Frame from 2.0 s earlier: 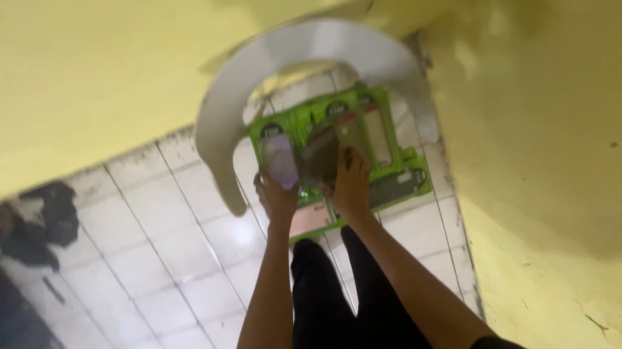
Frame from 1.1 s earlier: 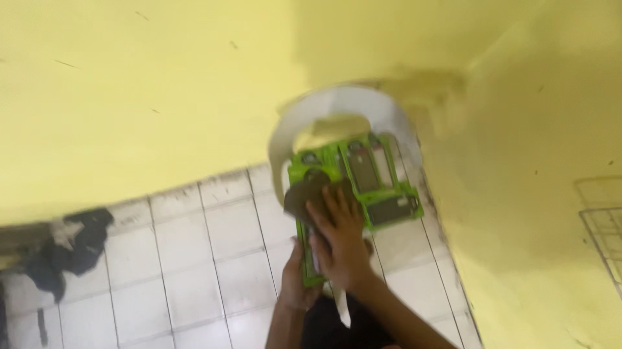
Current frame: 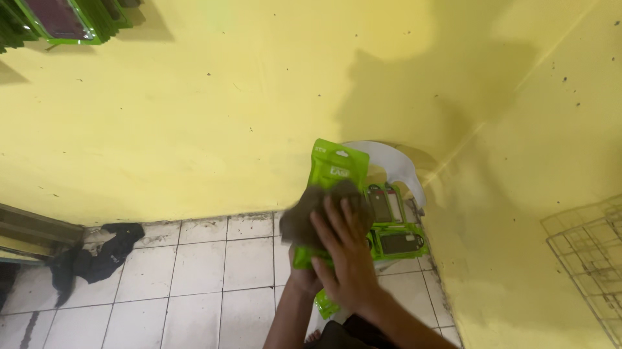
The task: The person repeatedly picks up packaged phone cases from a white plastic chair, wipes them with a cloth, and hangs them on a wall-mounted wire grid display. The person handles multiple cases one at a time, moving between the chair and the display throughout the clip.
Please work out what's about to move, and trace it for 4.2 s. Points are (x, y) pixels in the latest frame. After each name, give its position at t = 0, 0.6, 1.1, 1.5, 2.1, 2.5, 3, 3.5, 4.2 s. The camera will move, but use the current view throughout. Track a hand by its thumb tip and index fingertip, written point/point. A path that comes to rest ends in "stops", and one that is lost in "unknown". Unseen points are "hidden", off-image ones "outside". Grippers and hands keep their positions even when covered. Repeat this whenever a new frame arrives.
purple phone case in green packaging: (331, 199) (328, 198) (323, 208) (313, 193) (332, 194) (344, 193) (331, 200) (235, 230) (122, 206)
dark gray-brown wiping cloth: (319, 215) (310, 240) (408, 215) (315, 200) (378, 193) (360, 192) (363, 178) (315, 201) hidden
left hand: (303, 227)/(325, 206) (319, 234)/(320, 203) (315, 215)/(316, 200) (299, 213)/(307, 198) (319, 197)/(324, 193) (331, 195)/(335, 194) (315, 204)/(322, 204) (218, 242)/(230, 243) (96, 228)/(102, 227)
right hand: (315, 248)/(321, 204) (293, 302)/(312, 242) (406, 229)/(409, 212) (321, 230)/(305, 201) (385, 202)/(391, 199) (368, 203)/(372, 198) (371, 196)/(371, 195) (254, 236)/(253, 234) (154, 213)/(157, 211)

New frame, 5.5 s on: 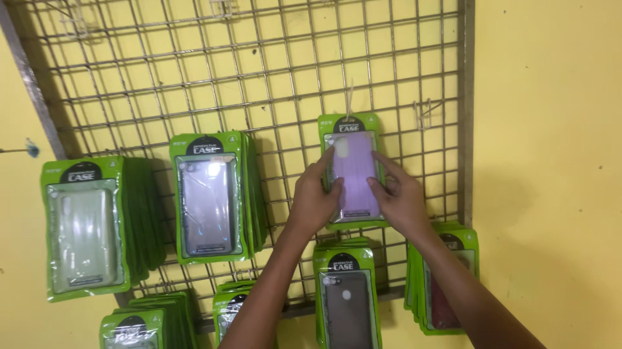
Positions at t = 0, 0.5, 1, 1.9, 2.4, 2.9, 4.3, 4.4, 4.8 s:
purple phone case in green packaging: (353, 172) (360, 183) (360, 180) (366, 181) (363, 168) (311, 171) hidden hidden hidden
left hand: (342, 180)/(331, 144) (347, 198)/(341, 161) (353, 202)/(341, 159) (360, 204)/(346, 156) (366, 208)/(348, 165) (304, 220)/(294, 190) outside outside outside
right hand: (368, 183)/(372, 153) (375, 200)/(378, 170) (369, 192)/(366, 165) (365, 136)/(367, 137) (377, 152)/(376, 132) (426, 205)/(423, 187) outside outside outside

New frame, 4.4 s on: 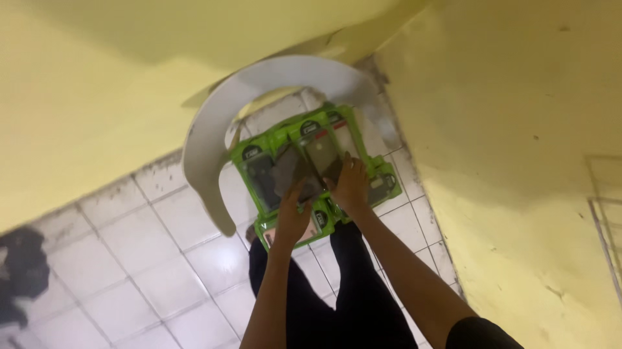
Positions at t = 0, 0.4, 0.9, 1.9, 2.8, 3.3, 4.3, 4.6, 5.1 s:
olive phone case with red sticker in green packaging: (324, 153) (332, 158) (271, 254) outside outside outside outside outside outside
dark gray-brown wiping cloth: (294, 173) (292, 172) (287, 177) outside outside outside outside outside outside
left hand: (308, 206)/(303, 181) (311, 204)/(300, 185) (267, 262)/(262, 250) outside outside outside outside outside outside
right hand: (326, 183)/(348, 155) (338, 179)/(349, 159) (299, 190)/(313, 169) outside outside outside outside outside outside

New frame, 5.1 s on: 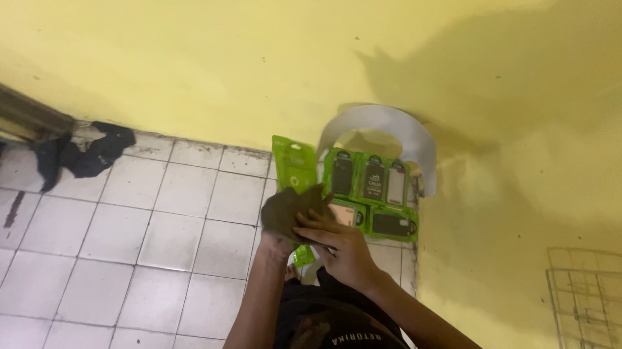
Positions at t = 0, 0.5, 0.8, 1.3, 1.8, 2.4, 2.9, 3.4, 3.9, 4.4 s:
olive phone case with red sticker in green packaging: (296, 184) (320, 186) (323, 191) (330, 200) (246, 218) (92, 232) (19, 106) hidden hidden hidden
dark gray-brown wiping cloth: (294, 211) (368, 189) (341, 188) (353, 184) stops
left hand: (280, 190)/(291, 178) (311, 187)/(303, 178) (318, 192)/(314, 187) (318, 201)/(316, 191) (225, 226)/(222, 209) (54, 265)/(61, 269) outside unknown
right hand: (311, 240)/(299, 226) (378, 199)/(378, 196) (352, 196)/(353, 191) (362, 185)/(353, 192) (273, 216)/(266, 215) (142, 226)/(144, 230) (70, 108)/(59, 93) unknown

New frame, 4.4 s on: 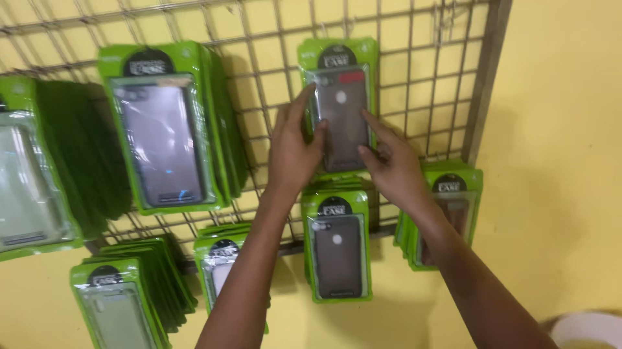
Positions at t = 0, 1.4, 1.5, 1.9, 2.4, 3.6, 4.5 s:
left hand: (322, 124)/(310, 85) outside outside outside outside outside outside
right hand: (359, 148)/(364, 108) outside outside outside outside outside outside

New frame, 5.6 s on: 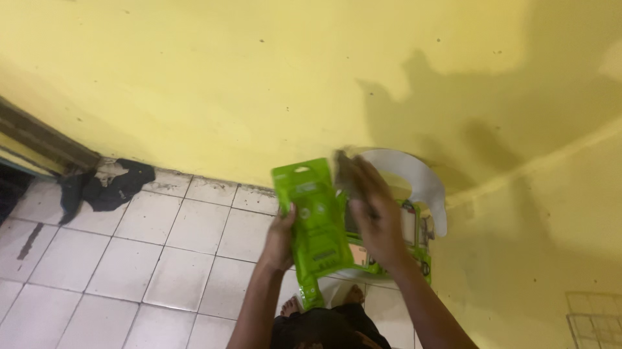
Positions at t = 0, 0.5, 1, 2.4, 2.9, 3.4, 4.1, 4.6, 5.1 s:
black Keep Calm phone case in green packaging: (313, 219) (290, 205) (312, 227) (338, 264) (333, 275) (316, 294) (184, 323) (84, 291) (98, 181)
dark gray-brown wiping cloth: (347, 176) (297, 244) (306, 179) (391, 225) (373, 220) (369, 222) (369, 222) hidden hidden
left hand: (293, 205)/(309, 197) (255, 188)/(286, 181) (279, 200)/(302, 186) (356, 224)/(354, 226) (348, 232)/(348, 234) (311, 273)/(315, 270) outside outside outside
right hand: (356, 203)/(357, 174) (291, 282)/(281, 245) (287, 213)/(291, 170) (400, 227)/(398, 227) (386, 231)/(391, 226) (356, 255)/(347, 262) outside outside outside

